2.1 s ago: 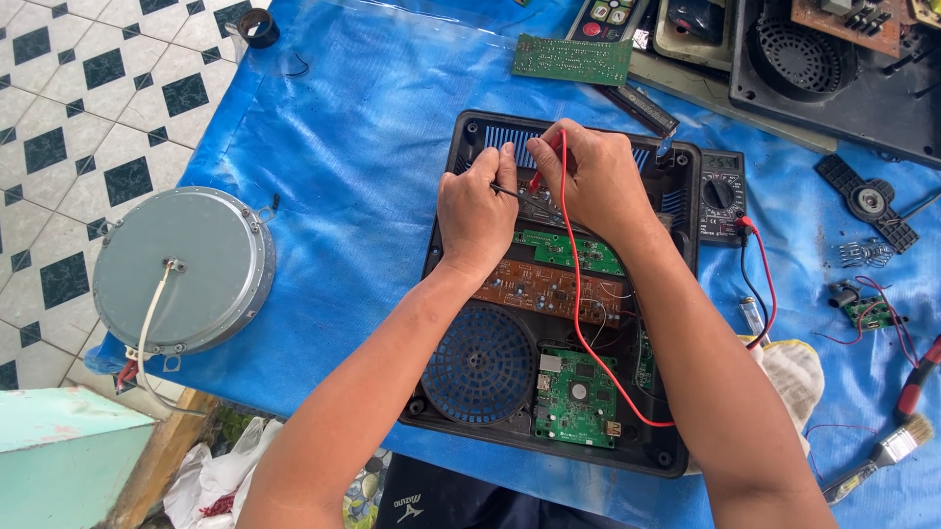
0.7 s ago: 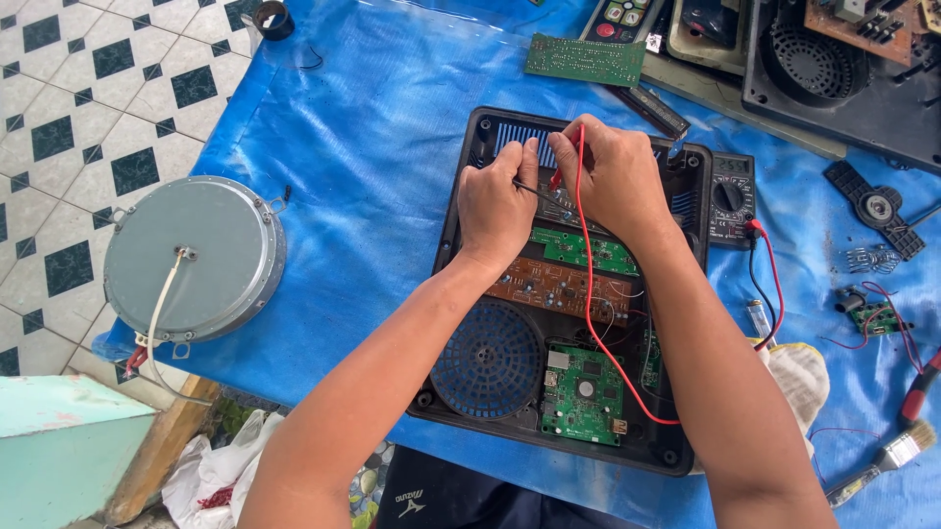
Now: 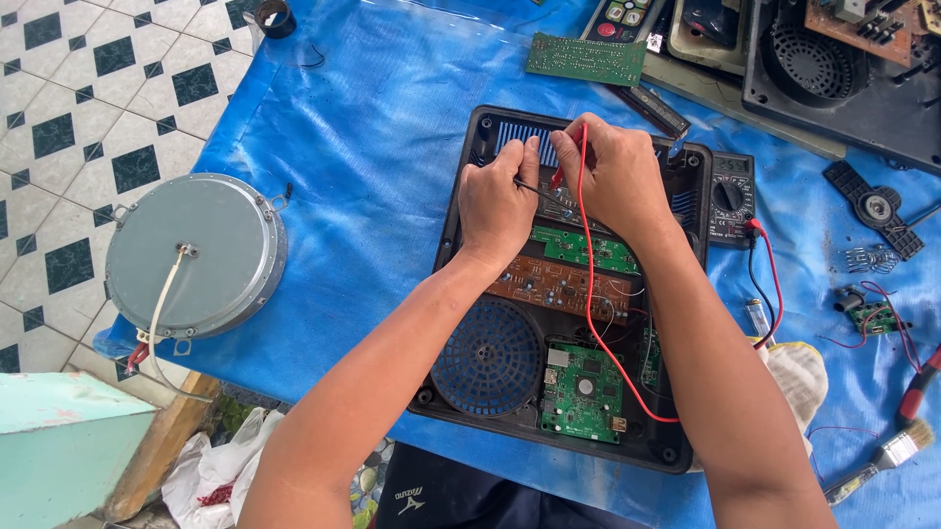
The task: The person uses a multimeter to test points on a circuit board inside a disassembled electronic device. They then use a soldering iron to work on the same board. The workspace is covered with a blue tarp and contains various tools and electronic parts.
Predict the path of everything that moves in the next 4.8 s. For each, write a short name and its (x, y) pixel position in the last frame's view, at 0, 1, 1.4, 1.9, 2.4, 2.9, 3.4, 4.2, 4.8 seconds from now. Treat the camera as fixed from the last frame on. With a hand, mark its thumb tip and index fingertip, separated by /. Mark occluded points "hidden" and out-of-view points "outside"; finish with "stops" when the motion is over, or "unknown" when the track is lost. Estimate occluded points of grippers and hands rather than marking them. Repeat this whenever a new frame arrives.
red multimeter probe: (565, 166) (570, 164) (569, 167) (568, 165) (569, 164) (568, 166) (575, 170) (574, 170) (596, 170)
left hand: (534, 140)/(530, 180) (542, 134)/(534, 175) (535, 135)/(530, 177) (535, 135)/(529, 177) (540, 143)/(533, 186) (550, 147)/(540, 188) stops
right hand: (552, 135)/(560, 155) (564, 129)/(573, 150) (562, 128)/(570, 152) (563, 128)/(568, 149) (561, 129)/(570, 148) (561, 131)/(568, 150) (571, 132)/(578, 153) (568, 135)/(572, 157) (594, 154)/(591, 169)

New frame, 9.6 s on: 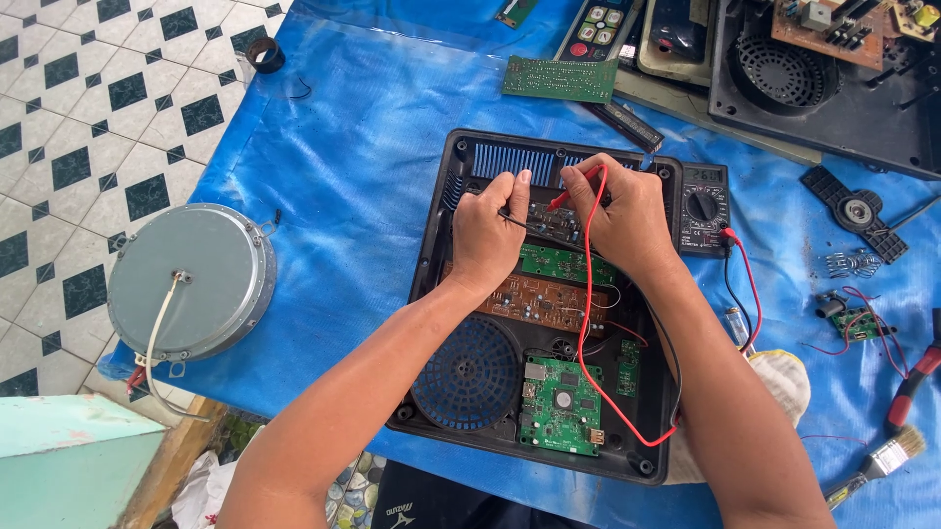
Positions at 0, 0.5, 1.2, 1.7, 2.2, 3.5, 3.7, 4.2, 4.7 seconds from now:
red multimeter probe: (569, 193) (574, 192) (573, 193) (572, 193) (571, 194) (579, 195) (579, 194) (578, 193) (588, 185)
right hand: (566, 170)/(566, 184) (572, 165)/(572, 186) (567, 170)/(569, 188) (568, 170)/(568, 188) (566, 170)/(568, 187) (579, 164)/(580, 185) (577, 165)/(579, 185) (576, 164)/(578, 187) (588, 155)/(589, 179)

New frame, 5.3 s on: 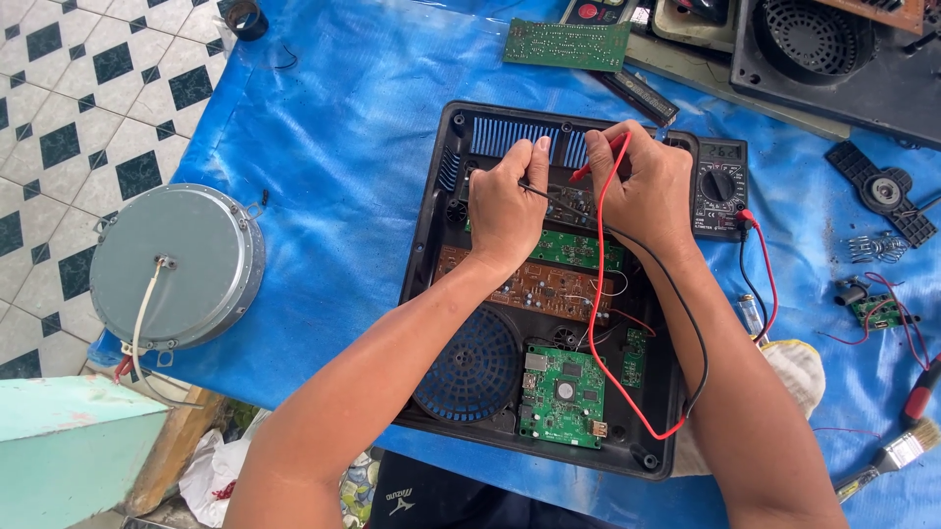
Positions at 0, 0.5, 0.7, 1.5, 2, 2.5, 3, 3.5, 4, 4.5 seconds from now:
red multimeter probe: (591, 165) (590, 166) (590, 165) (573, 185) (574, 184) (575, 183) stops
black multimeter probe: (523, 185) (524, 186) (523, 185) (494, 180) (500, 182) (501, 184) (512, 187) (518, 190) (508, 181) (523, 193)
left hand: (548, 142)/(536, 186) (547, 144)/(537, 187) (546, 142)/(538, 185) (509, 140)/(511, 186) (517, 143)/(514, 190) (518, 145)/(517, 192) (533, 145)/(529, 195) (542, 150)/(533, 196) (531, 139)/(530, 187) (547, 151)/(535, 195)
right hand: (591, 130)/(592, 156) (591, 131)/(591, 155) (591, 131)/(591, 155) (567, 153)/(572, 176) (568, 153)/(573, 175) (569, 151)/(574, 173) (584, 141)/(585, 168) stops

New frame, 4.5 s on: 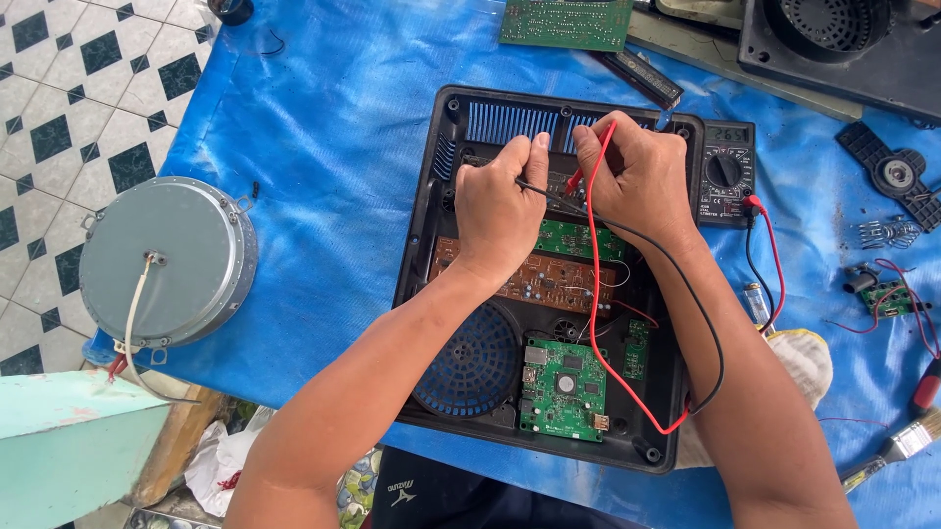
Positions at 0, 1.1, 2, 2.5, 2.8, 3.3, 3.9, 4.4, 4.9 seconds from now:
red multimeter probe: (582, 169) (585, 169) (590, 151) (595, 156) stops
black multimeter probe: (520, 182) (534, 179) (522, 140) (524, 147) (522, 154) (529, 164) (530, 165) (526, 164) (537, 167)
left hand: (546, 137)/(533, 184) (559, 135)/(543, 181) (540, 112)/(537, 159) (545, 112)/(530, 168) (543, 119)/(526, 171) (546, 127)/(542, 179) (547, 129)/(541, 178) (548, 123)/(529, 173) (562, 127)/(541, 175)
right hand: (582, 127)/(584, 154) (579, 128)/(585, 155) (572, 131)/(593, 160) (575, 132)/(593, 163) (570, 139)/(590, 172) (569, 138)/(577, 165) (568, 139)/(579, 164) (593, 120)/(604, 153) (594, 117)/(607, 153)

